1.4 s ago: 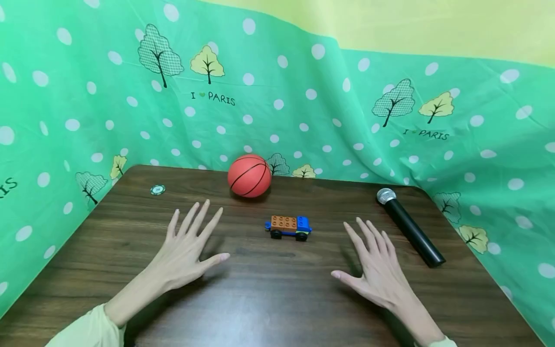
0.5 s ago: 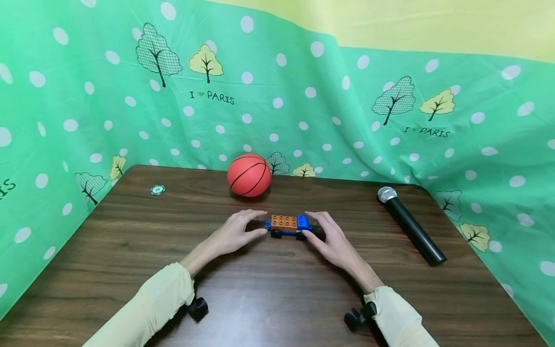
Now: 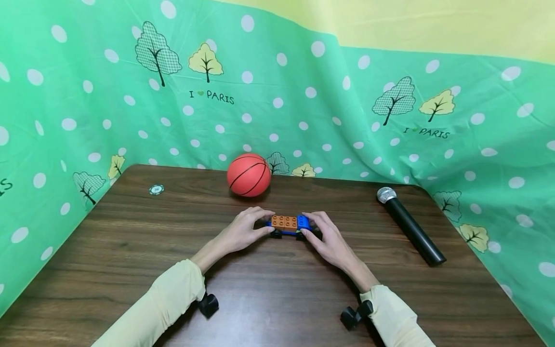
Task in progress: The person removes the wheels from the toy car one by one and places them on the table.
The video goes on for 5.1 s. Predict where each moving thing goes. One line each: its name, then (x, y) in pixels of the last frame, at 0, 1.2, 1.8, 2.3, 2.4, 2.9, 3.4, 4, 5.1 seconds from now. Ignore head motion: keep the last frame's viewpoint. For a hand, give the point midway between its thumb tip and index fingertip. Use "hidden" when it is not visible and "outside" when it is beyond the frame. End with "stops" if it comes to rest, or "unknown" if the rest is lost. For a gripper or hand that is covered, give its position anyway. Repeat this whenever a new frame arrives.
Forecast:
blue and orange toy car: (290, 225) (282, 231) (283, 236) (283, 236) (284, 236) (283, 236) (283, 237) stops
black toy wheel: (301, 236) hidden (296, 222) (295, 222) (296, 222) hidden hidden hidden hidden
black toy wheel: (276, 234) hidden (291, 251) (292, 252) (292, 252) (291, 252) (291, 252) stops
left hand: (282, 222) (294, 224) (297, 224) (295, 225) (295, 225) (295, 224) (296, 226) stops
right hand: (311, 223) (304, 224) (302, 220) (301, 217) (301, 216) (298, 216) (298, 216) (300, 219) (301, 220)

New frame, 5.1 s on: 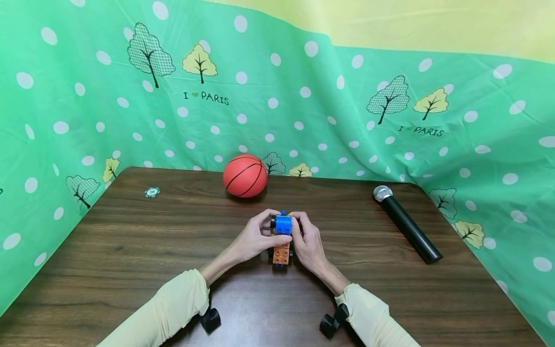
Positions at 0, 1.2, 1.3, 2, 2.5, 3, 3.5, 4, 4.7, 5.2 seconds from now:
blue and orange toy car: (282, 240) (277, 236) (277, 236) (276, 236) (275, 236) (275, 236) (276, 237) (276, 235) (273, 227) (274, 225)
black toy wheel: hidden (300, 219) (300, 218) (306, 215) (313, 211) stops
black toy wheel: (291, 254) (287, 248) (286, 248) (285, 248) (285, 248) (285, 248) (285, 249) (285, 246) (284, 239) (286, 238)
left hand: (295, 229) (291, 225) (290, 224) (289, 225) (288, 226) (288, 226) (289, 226) (289, 223) (283, 213) (286, 220)
right hand: (297, 220) (305, 213) (306, 212) (312, 214) (319, 211) (317, 212) (316, 212) (315, 214) (288, 236) (289, 232)

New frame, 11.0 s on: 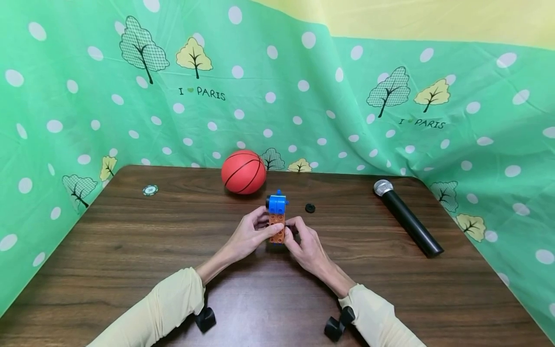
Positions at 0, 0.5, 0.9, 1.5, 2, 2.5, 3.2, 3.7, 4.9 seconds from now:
black toy wheel: hidden hidden (292, 226) (298, 224) (305, 221) (320, 212) (323, 208) stops
right hand: (293, 229) (294, 229) (294, 220) (304, 220) (312, 221) (325, 213) (330, 208) stops

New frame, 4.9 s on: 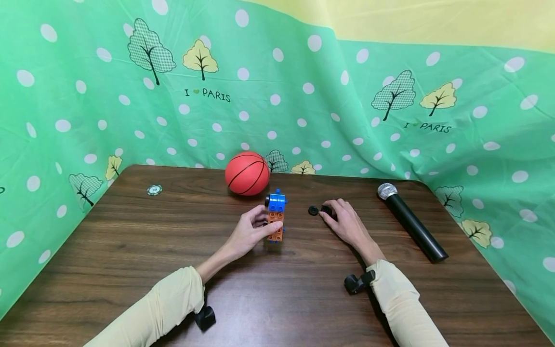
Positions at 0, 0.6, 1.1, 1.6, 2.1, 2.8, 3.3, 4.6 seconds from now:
blue and orange toy car: (276, 217) (277, 218) (276, 219) (280, 223) (287, 239) (279, 235) stops
left hand: (287, 219) (288, 219) (288, 216) (284, 218) (299, 229) (290, 223) stops
right hand: (331, 210) (331, 209) (293, 236) (302, 226) (299, 222) (298, 214) (294, 216) (295, 220)

